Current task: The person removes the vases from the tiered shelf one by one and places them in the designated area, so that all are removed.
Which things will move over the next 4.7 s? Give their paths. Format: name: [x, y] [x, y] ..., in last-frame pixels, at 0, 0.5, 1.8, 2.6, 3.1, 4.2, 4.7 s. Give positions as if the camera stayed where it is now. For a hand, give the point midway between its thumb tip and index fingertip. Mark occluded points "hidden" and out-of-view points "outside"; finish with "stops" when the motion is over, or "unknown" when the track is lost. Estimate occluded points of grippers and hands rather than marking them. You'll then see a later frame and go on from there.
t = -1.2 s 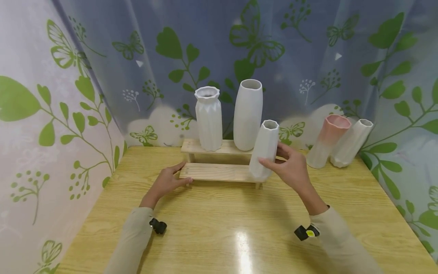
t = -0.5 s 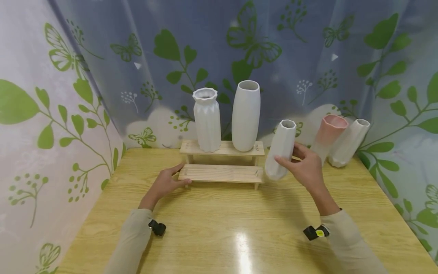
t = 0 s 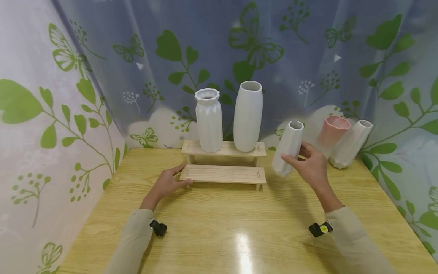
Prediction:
slim white ribbed vase: [288, 148] [291, 144] [294, 141] stops
right hand: [284, 147] [286, 143] [290, 141] [291, 141] [292, 143] [287, 140] [272, 133]

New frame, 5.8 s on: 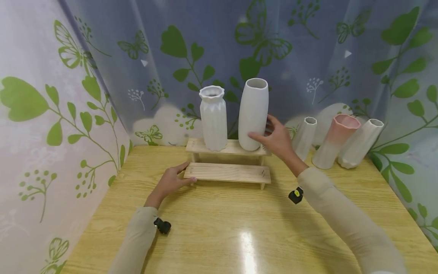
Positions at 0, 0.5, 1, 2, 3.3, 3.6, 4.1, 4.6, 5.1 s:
tall smooth white vase: [253, 115] [253, 115] [253, 115] [256, 114] [278, 119] [285, 122] [296, 129] [308, 136] [319, 144]

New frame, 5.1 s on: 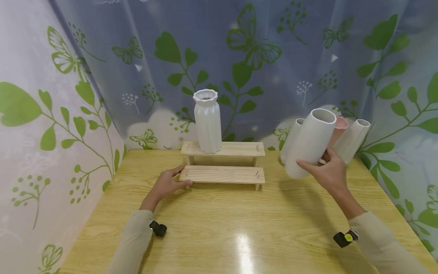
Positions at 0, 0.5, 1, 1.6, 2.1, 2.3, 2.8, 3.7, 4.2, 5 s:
tall smooth white vase: [310, 144] [324, 148] [336, 151] [348, 152] [354, 155] [356, 155] [356, 157] stops
right hand: [302, 152] [314, 156] [326, 159] [336, 159] [343, 160] [345, 160] [346, 162] [347, 164] [352, 164] [353, 168]

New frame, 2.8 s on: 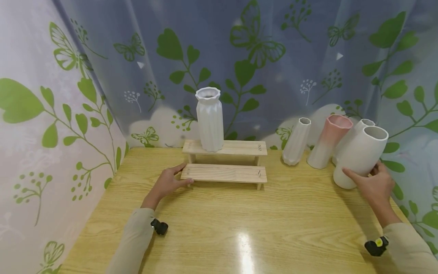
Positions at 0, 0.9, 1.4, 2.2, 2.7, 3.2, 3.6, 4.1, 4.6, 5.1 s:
right hand: [349, 162] [350, 164] [355, 164] [357, 168] [343, 165] [325, 157] [307, 151] [283, 141] [259, 135] [241, 131]

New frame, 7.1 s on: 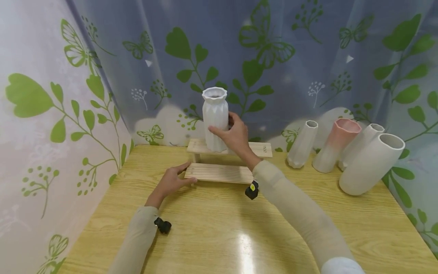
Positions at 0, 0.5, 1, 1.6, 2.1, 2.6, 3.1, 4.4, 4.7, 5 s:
white vase with scalloped rim: [216, 119] [216, 120] [223, 120] [237, 120] [252, 119] [265, 124] [278, 128] [308, 148] [311, 153] [314, 155]
right hand: [217, 120] [218, 121] [224, 122] [237, 123] [252, 122] [264, 127] [276, 131] [304, 149] [307, 153] [309, 155]

